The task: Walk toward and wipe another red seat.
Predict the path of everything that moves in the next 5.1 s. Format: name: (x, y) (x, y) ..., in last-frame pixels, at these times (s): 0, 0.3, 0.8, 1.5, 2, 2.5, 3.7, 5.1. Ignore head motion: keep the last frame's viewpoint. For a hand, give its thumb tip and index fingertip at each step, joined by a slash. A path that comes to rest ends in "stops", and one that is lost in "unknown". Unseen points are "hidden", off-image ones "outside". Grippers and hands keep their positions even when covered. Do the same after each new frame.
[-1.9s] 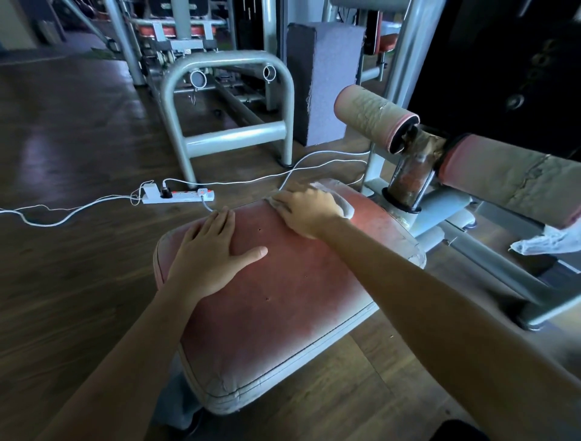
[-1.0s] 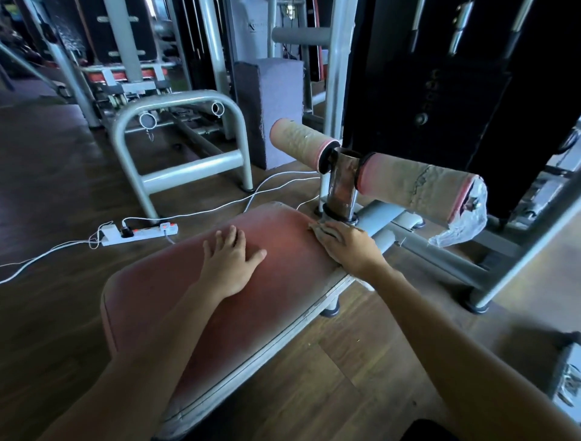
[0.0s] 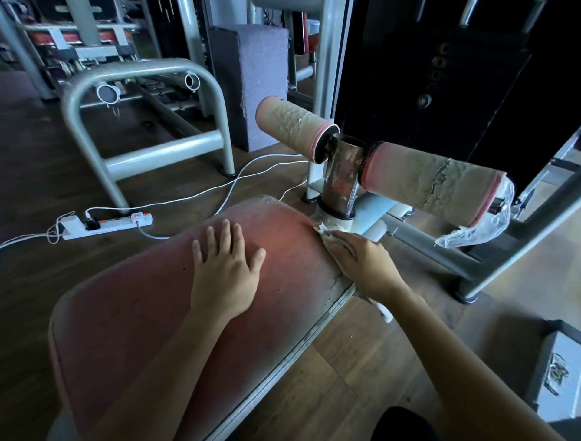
light gray cleaning cloth: (338, 241) (324, 226) (329, 233) (308, 220) (313, 219) (309, 218) (275, 197) (293, 202)
left hand: (262, 250)/(234, 227) (261, 249)/(234, 224) (261, 251)/(235, 224) (259, 246)/(234, 225) (260, 243)/(235, 220) (262, 241)/(237, 215) (248, 245)/(228, 211) (251, 239)/(229, 207)
right hand: (330, 240)/(327, 236) (320, 230)/(319, 229) (324, 233)/(327, 236) (302, 222)/(309, 229) (304, 222)/(309, 226) (299, 220)/(305, 223) (268, 198)/(284, 209) (289, 201)/(294, 203)

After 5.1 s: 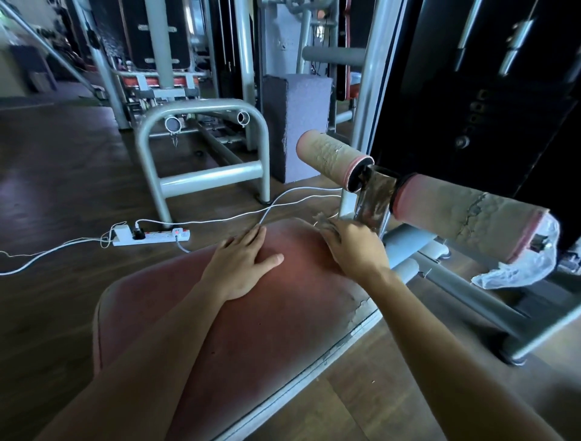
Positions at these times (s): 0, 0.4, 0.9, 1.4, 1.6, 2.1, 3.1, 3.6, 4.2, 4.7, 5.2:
light gray cleaning cloth: (324, 224) (307, 250) (309, 255) (291, 270) (292, 271) (291, 276) (233, 297) (195, 312) (94, 365) (103, 345) (97, 359)
left hand: (280, 255)/(264, 224) (269, 261)/(267, 232) (229, 272)/(250, 245) (225, 268)/(247, 242) (224, 270)/(246, 243) (221, 273)/(244, 255) (217, 275)/(244, 255) (208, 273)/(235, 260) (164, 291)/(198, 279) (164, 290)/(197, 279) (148, 287)/(193, 284)
right hand: (320, 221)/(325, 226) (309, 257)/(316, 239) (306, 260)/(320, 244) (283, 277)/(301, 255) (285, 278)/(304, 257) (282, 293)/(304, 272) (215, 297)/(251, 295) (174, 302)/(214, 313) (79, 360)/(107, 368) (89, 344)/(106, 362) (89, 350)/(99, 377)

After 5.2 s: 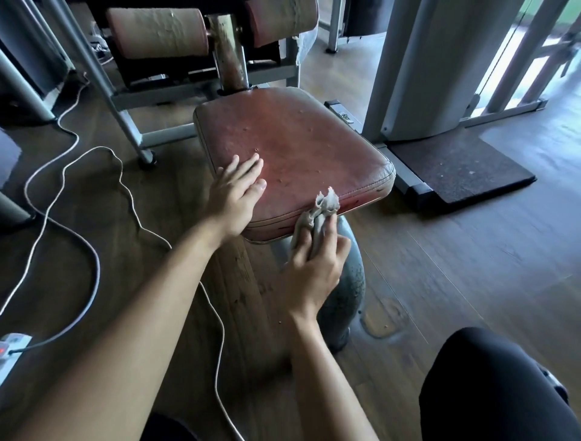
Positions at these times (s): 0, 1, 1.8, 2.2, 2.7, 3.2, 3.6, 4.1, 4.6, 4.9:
light gray cleaning cloth: (318, 216) (325, 222) (306, 229) (360, 212) (356, 200) (365, 199) (365, 203) (360, 215) (374, 192) (350, 189)
left hand: (261, 181)/(261, 162) (258, 181)/(262, 164) (258, 180)/(262, 164) (263, 173)/(264, 157) (271, 174)/(267, 153) (271, 172)/(269, 151) (270, 172)/(269, 152) (274, 172)/(270, 154) (271, 172)/(271, 155) (266, 174)/(259, 156)
right hand: (308, 226)/(332, 210) (316, 221)/(322, 224) (304, 228)/(310, 235) (362, 210)/(373, 198) (350, 203)/(350, 195) (370, 200)/(363, 199) (376, 194)/(380, 194) (395, 182)/(399, 166) (397, 166)/(390, 167) (365, 174)/(354, 170)

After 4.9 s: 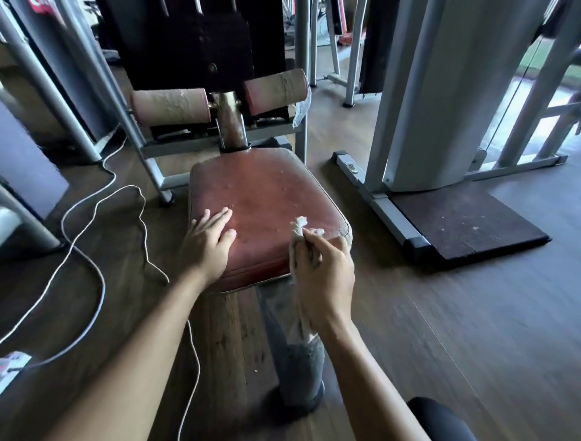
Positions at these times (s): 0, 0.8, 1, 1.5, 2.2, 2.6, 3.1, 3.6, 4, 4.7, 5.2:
light gray cleaning cloth: (300, 250) (261, 223) (274, 230) (262, 233) (252, 222) (241, 218) (188, 250) (169, 291) (201, 295) (209, 285) (218, 286)
left hand: (231, 231)/(232, 212) (228, 219)/(227, 202) (224, 218)/(234, 205) (233, 203)/(233, 189) (248, 222)/(251, 188) (232, 216)/(243, 197) (174, 237)/(174, 233) (156, 290)/(155, 259) (169, 266)/(175, 248) (177, 274)/(176, 256) (187, 271)/(183, 256)
right hand: (304, 240)/(297, 235) (268, 228)/(267, 217) (298, 211)/(296, 206) (281, 212)/(295, 211) (287, 218)/(292, 203) (281, 222)/(294, 202) (249, 230)/(266, 206) (250, 231)/(266, 208) (250, 230)/(265, 209) (239, 230)/(264, 208) (246, 230)/(261, 208)

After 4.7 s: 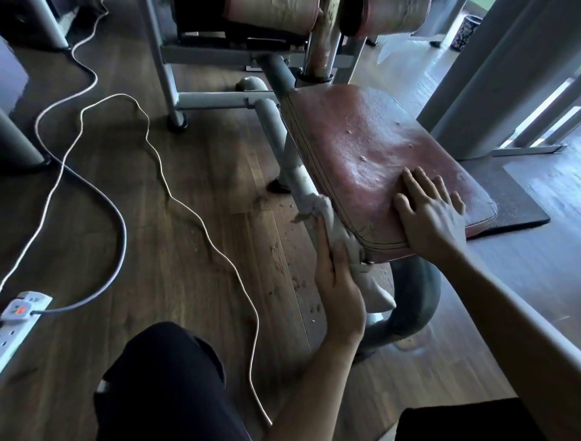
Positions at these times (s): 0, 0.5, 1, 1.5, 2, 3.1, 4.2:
light gray cleaning cloth: (350, 250) (359, 252) (339, 238) (331, 224) (350, 257) (318, 203) (332, 231)
left hand: (334, 238)/(319, 213) (347, 236)/(323, 214) (327, 216)/(314, 194) (325, 214)/(308, 189) (338, 241)/(326, 215) (306, 175)/(299, 156) (322, 208)/(319, 184)
right hand: (400, 193)/(407, 168) (395, 193)/(404, 167) (367, 188)/(369, 159) (366, 187)/(367, 157) (366, 188)/(369, 159) (343, 155)/(337, 133) (345, 154)/(338, 127)

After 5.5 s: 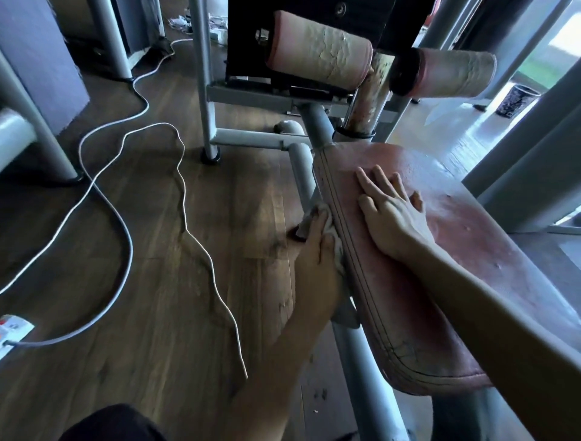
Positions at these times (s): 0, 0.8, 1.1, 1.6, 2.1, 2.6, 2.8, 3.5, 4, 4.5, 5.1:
light gray cleaning cloth: (336, 256) (339, 261) (334, 252) (316, 193) (317, 190) (313, 191) (320, 209) (316, 207) (391, 185) (394, 166) (418, 145)
left hand: (329, 232)/(329, 209) (330, 239)/(330, 212) (327, 227)/(326, 203) (313, 157)/(311, 147) (312, 164)/(313, 151) (310, 153)/(315, 143) (319, 177)/(322, 160) (320, 173)/(320, 157) (389, 136)/(386, 130) (363, 151)/(352, 145) (358, 164)/(345, 151)
right hand: (365, 196)/(359, 167) (366, 195)/(359, 167) (365, 195)/(359, 168) (358, 173)/(359, 148) (357, 171)/(360, 146) (358, 170)/(361, 145) (358, 171)/(362, 145) (360, 170)/(362, 149) (437, 156)/(424, 141) (413, 187)/(408, 173) (438, 147)/(415, 133)

